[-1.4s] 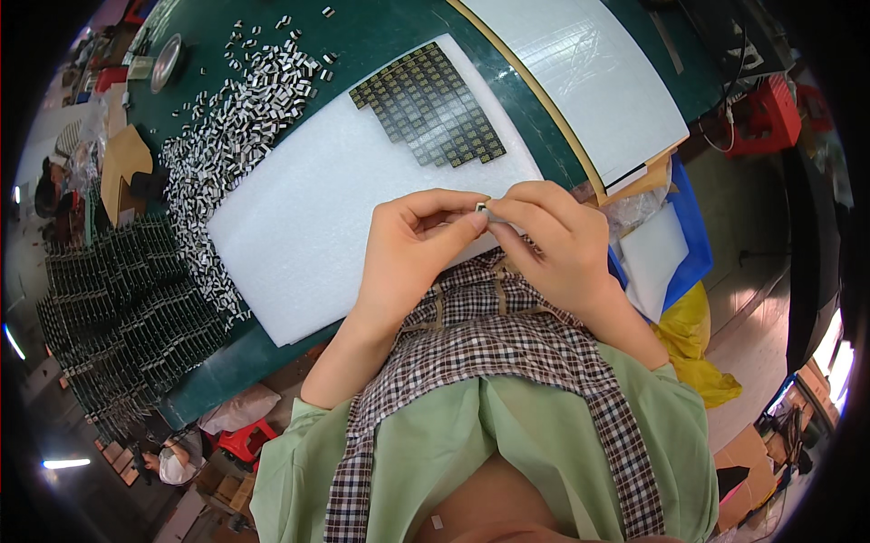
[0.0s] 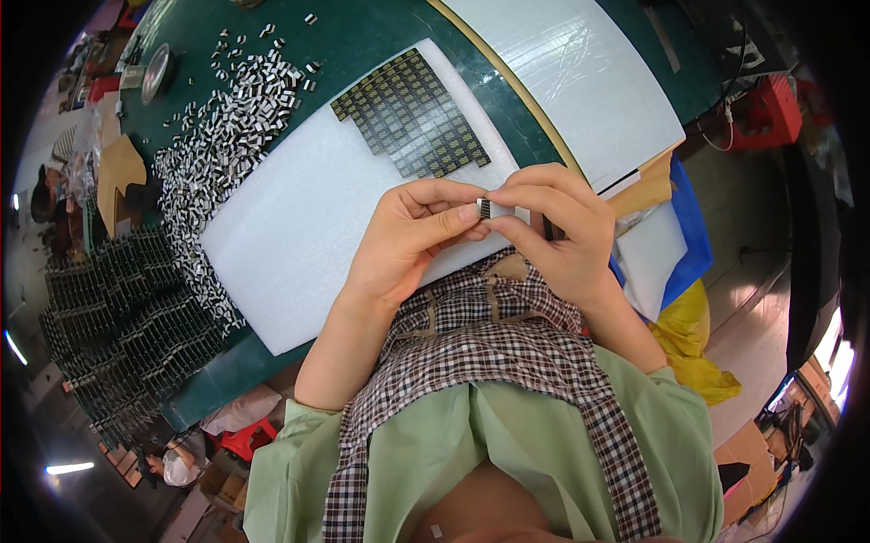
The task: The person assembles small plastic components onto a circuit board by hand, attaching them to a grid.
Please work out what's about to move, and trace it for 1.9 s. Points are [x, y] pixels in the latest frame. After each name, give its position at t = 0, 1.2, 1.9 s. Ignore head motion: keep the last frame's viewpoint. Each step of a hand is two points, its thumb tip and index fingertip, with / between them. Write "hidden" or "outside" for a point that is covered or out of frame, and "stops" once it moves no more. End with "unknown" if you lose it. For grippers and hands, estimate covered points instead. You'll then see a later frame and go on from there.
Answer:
left hand: [468, 211]/[478, 193] [491, 224]/[482, 192] [314, 157]/[299, 146]
right hand: [500, 220]/[501, 194] [504, 218]/[503, 195] [561, 189]/[558, 176]

